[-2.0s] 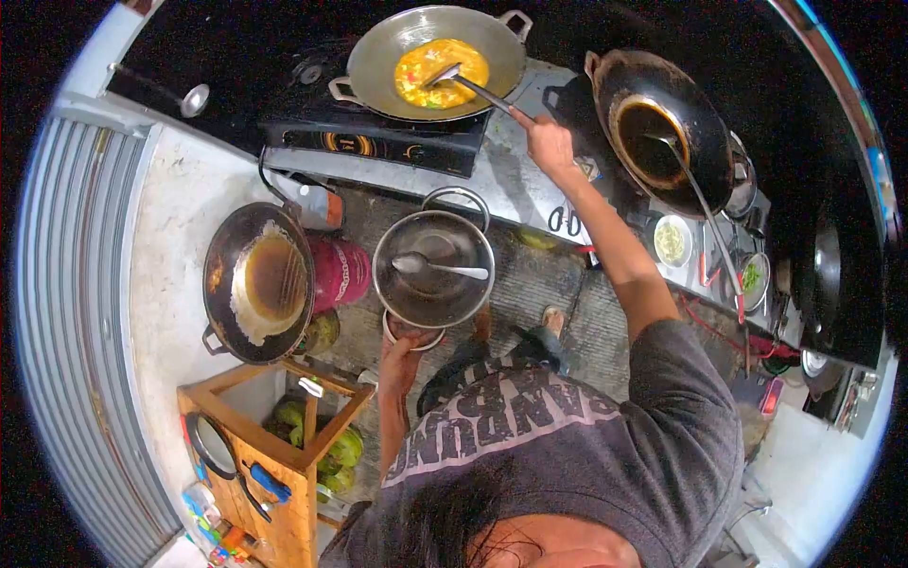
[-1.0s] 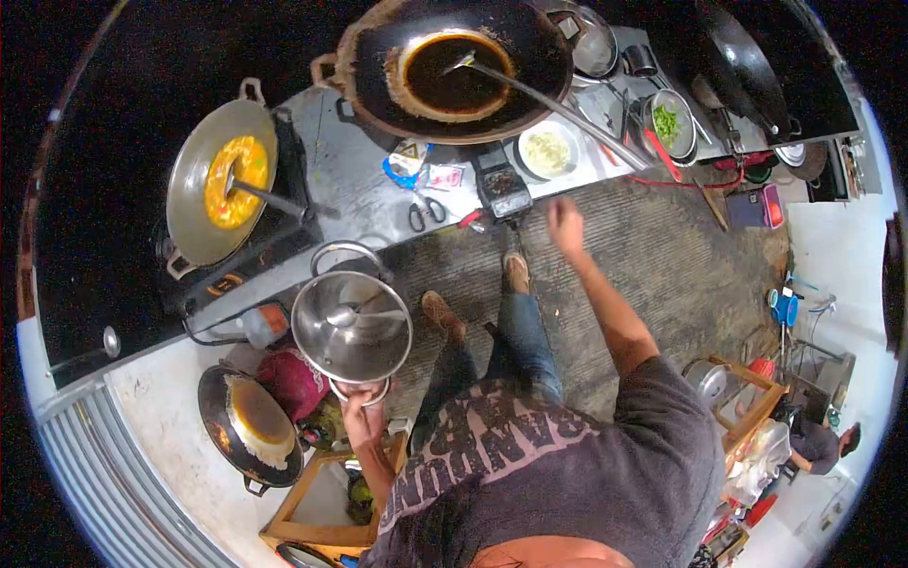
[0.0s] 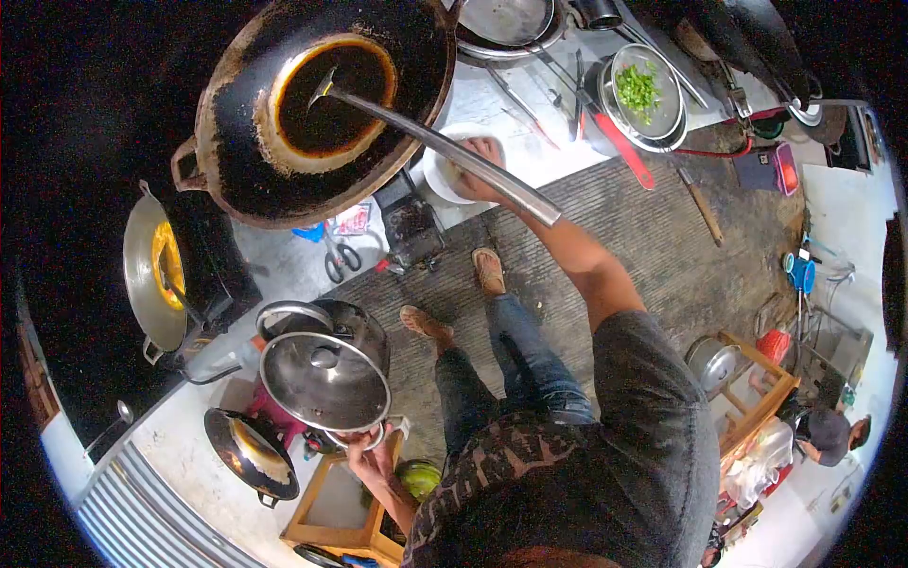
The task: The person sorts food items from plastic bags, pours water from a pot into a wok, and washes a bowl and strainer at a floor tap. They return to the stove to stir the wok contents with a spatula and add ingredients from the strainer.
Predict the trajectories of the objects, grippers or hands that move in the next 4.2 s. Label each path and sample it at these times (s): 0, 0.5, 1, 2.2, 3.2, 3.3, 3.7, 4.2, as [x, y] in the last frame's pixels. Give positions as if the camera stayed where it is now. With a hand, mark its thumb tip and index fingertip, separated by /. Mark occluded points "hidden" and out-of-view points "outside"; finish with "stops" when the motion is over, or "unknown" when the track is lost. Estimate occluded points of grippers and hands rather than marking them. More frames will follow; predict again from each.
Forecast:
two-handled steel pot with spoon: [325, 379] [336, 374] [338, 377] [308, 402] [258, 451] [266, 454] [271, 468] [274, 455]
handful of pale shredded vegetables: [457, 169] hidden hidden [507, 139] [159, 266] [146, 247] [178, 245] [178, 245]
left hand: [363, 439]/[341, 414] [372, 437]/[351, 413] [374, 441]/[352, 415] [339, 464]/[315, 434] [293, 495]/[279, 475] [301, 498]/[291, 481] [305, 508]/[292, 488] [305, 501]/[291, 479]
right hand: [456, 181]/[450, 154] [464, 190]/[452, 181] [453, 202]/[462, 194] [486, 124]/[487, 122] [115, 274]/[127, 282] [112, 263]/[125, 255] [118, 269]/[118, 260] [111, 289]/[104, 268]

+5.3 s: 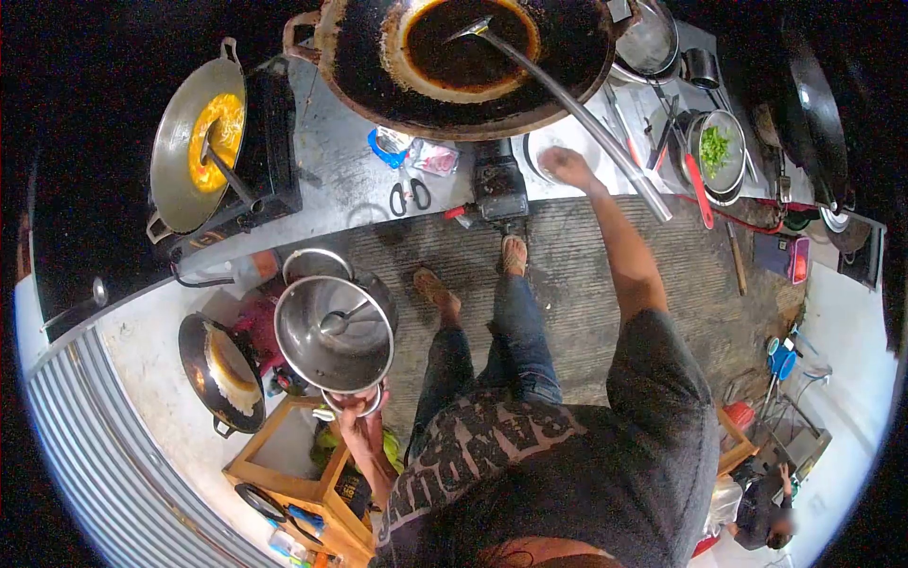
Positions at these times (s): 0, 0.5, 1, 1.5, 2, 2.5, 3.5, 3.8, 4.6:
two-handled steel pot with spoon: [333, 334] [326, 345] [326, 344] [331, 342] [328, 339] [314, 336] [304, 342] [304, 343] [269, 365]
left hand: [359, 403]/[337, 375] [355, 416]/[331, 385] [352, 414]/[330, 386] [355, 412]/[332, 384] [352, 410]/[332, 380] [335, 404]/[320, 381] [325, 410]/[307, 382] [325, 413]/[307, 383] [291, 428]/[279, 399]
right hand: [543, 161]/[543, 159] [546, 171]/[545, 168] [574, 157]/[572, 155] [569, 155]/[567, 145] [541, 138]/[540, 142] [580, 153]/[575, 146] [542, 157]/[545, 154] [554, 158]/[554, 156] [592, 157]/[592, 152]

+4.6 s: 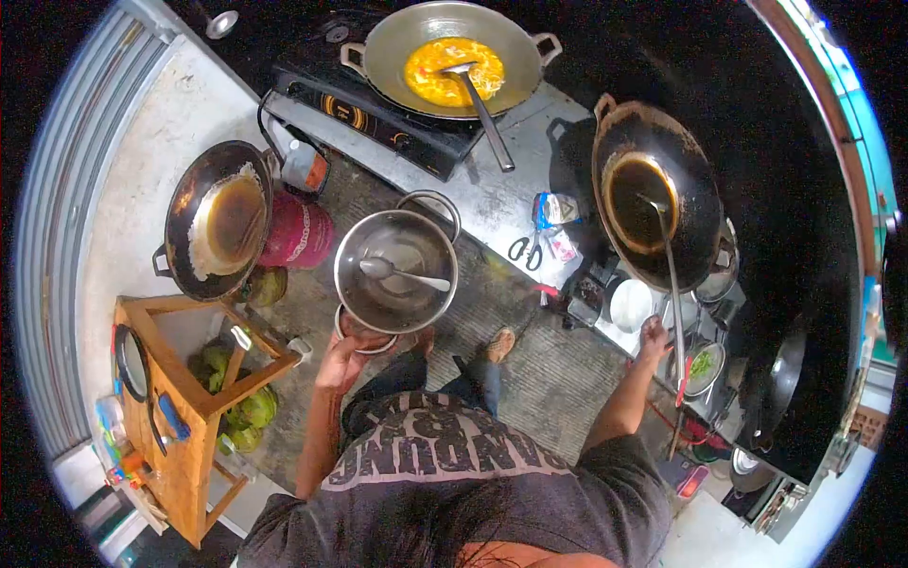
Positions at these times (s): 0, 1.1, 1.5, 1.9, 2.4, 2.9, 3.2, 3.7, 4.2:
two-handled steel pot with spoon: [396, 271] [339, 273] [449, 313] [603, 401] [691, 457] [722, 445] [738, 394] [709, 378] hidden
mesh strainer with wooden handle: [702, 368] [702, 368] [702, 368] [699, 373] [726, 399] [676, 510] [662, 504] [681, 474] [737, 396]
chopped green vegetables: [699, 365] [699, 365] [699, 365] [702, 372] [735, 398] [685, 506] [674, 500] [698, 471] [763, 412]
left hand: [361, 341]/[361, 304] [325, 345]/[328, 327] [403, 372]/[398, 340] [581, 436]/[573, 407] [679, 465]/[676, 448] [703, 456]/[706, 446] [723, 414]/[721, 403] [691, 399]/[684, 389] [691, 493]/[689, 488]
right hand: [650, 321]/[651, 318] [435, 93]/[441, 87] [548, 398]/[550, 386] [695, 443]/[698, 445] [720, 471]/[715, 475] [662, 540]/[653, 546] [645, 534]/[638, 540] [671, 519]/[665, 525] [728, 508]/[725, 501]

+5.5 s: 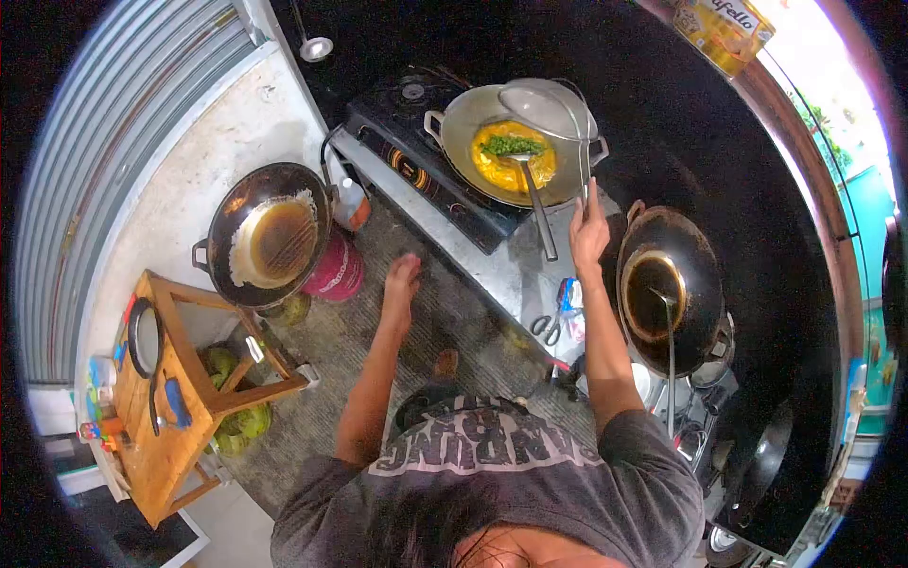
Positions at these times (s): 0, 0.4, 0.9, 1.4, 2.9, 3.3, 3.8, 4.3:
white bowl: [641, 383] [641, 383] [641, 383] [641, 383] [641, 383] [641, 383] [636, 393] [662, 468]
mesh strainer with wooden handle: [546, 109] [556, 99] [563, 99] [547, 116] [604, 425] [593, 434] [566, 438] [555, 437]
left hand: [407, 260]/[413, 257] [418, 109]/[429, 122] [440, 78]/[475, 94] [460, 69]/[504, 89] [578, 471]/[578, 471] [574, 481]/[575, 482] [542, 493]/[544, 498] [529, 489]/[529, 495]
right hand: [581, 199]/[595, 178] [586, 195]/[597, 177] [586, 201]/[596, 185] [586, 212]/[591, 199] [611, 475]/[587, 491] [643, 431]/[638, 425] [635, 410]/[641, 399] [659, 482]/[664, 467]

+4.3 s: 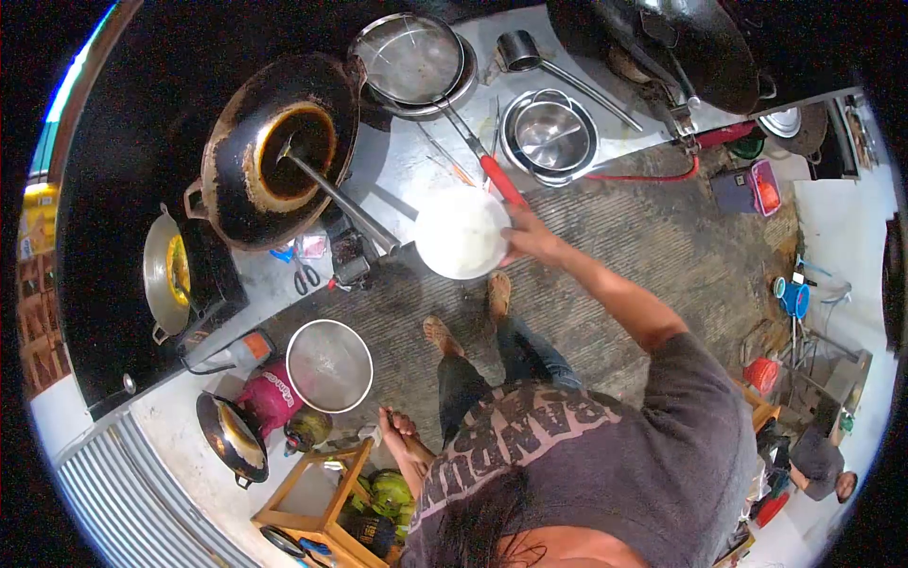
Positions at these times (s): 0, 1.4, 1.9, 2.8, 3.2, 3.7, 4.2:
two-handled steel pot with spoon: [550, 135] [550, 135] [554, 136] [638, 302] [708, 369] [774, 358] [818, 319]
white bowl: [463, 231] [552, 133] [553, 134] [633, 296] [701, 364] [767, 356] [812, 318]
mesh strainer with wooden handle: [329, 365] [337, 340] [358, 317] [596, 335] [764, 312] [808, 293] [828, 256]
wide stainless steel bowl: [549, 138] [549, 138] [552, 136] [637, 302] [707, 368] [773, 358] [818, 318]
left hand: [379, 410]/[390, 412] [389, 405]/[400, 407] [396, 397]/[403, 401] [510, 402]/[504, 400] [709, 343]/[697, 345] [791, 294]/[783, 300] [814, 265]/[812, 265]
right hand: [503, 233]/[492, 208] [582, 144]/[589, 139] [578, 160]/[568, 162] [638, 329]/[632, 323] [693, 393]/[686, 390] [754, 379]/[749, 376] [804, 335]/[802, 332]

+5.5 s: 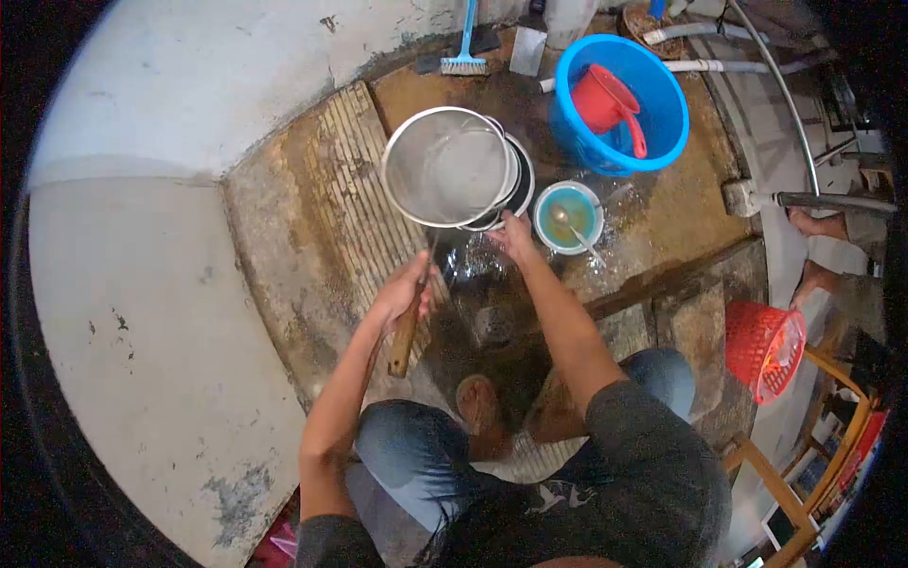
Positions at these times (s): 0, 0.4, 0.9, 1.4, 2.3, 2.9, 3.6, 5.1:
two-handled steel pot with spoon: [474, 176] [493, 174] [493, 174] [493, 174] [493, 174] hidden hidden hidden
mesh strainer with wooden handle: [445, 166] [492, 154] [490, 146] [491, 160] [491, 160] [491, 160] [491, 160] hidden
left hand: [424, 252]/[434, 276] [463, 232]/[471, 253] [491, 234]/[479, 240] [479, 465]/[452, 430] outside unknown
right hand: [504, 212]/[508, 204] [517, 221]/[519, 216] [530, 247]/[523, 247] [728, 479]/[746, 451] outside outside outside outside

